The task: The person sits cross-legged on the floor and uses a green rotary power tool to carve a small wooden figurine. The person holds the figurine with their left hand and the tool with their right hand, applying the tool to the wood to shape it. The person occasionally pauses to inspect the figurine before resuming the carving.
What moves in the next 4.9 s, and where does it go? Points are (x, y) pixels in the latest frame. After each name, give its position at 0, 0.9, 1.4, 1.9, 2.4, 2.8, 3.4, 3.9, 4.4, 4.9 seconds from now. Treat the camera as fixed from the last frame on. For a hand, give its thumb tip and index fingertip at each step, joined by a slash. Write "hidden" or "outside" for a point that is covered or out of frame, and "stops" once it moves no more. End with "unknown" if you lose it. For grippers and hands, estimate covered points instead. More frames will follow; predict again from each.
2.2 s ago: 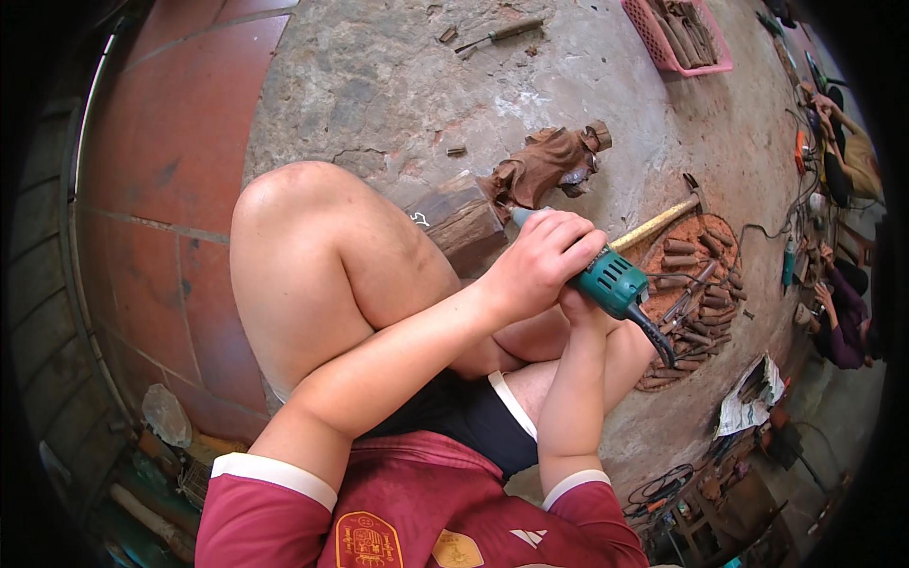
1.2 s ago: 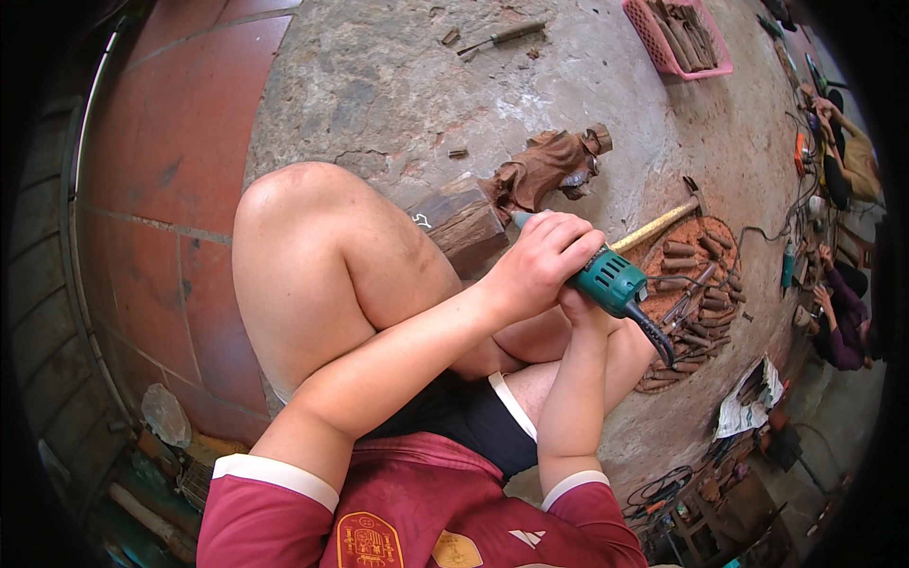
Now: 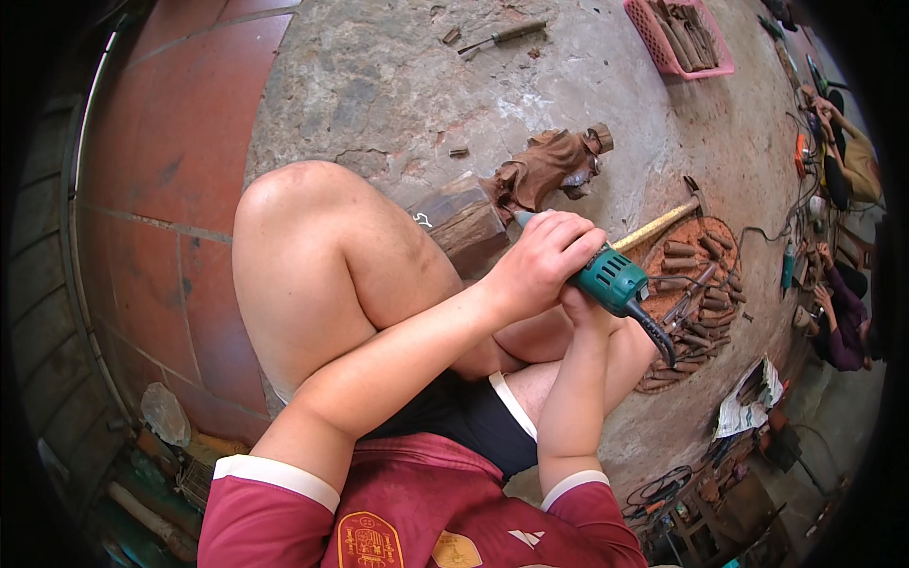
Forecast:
green rotary power tool: (594, 268) (593, 265) (595, 266) (593, 265) (596, 271) (615, 262) (589, 286) (593, 284) (591, 271) (586, 260)
left hand: (585, 265)/(603, 239) (585, 264)/(602, 237) (584, 267)/(605, 237) (585, 264)/(602, 237) (586, 268)/(604, 240) (539, 239)/(569, 185) (560, 296)/(610, 268) (583, 285)/(610, 262) (578, 272)/(601, 242) (577, 265)/(593, 225)
right hand: (557, 289)/(579, 232) (552, 281)/(575, 230) (560, 292)/(583, 231) (558, 288)/(580, 232) (556, 292)/(581, 235) (572, 252)/(601, 222) (537, 269)/(568, 238) (555, 272)/(586, 244) (557, 283)/(579, 236) (550, 263)/(572, 228)

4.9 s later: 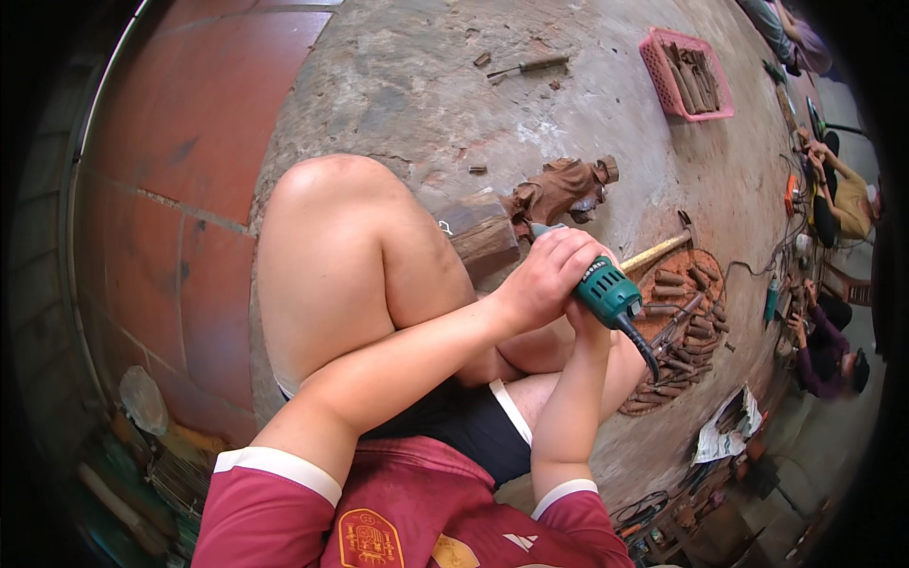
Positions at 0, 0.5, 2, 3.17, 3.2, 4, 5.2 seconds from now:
right hand: (557, 278)/(579, 248) (561, 269)/(579, 244) stops

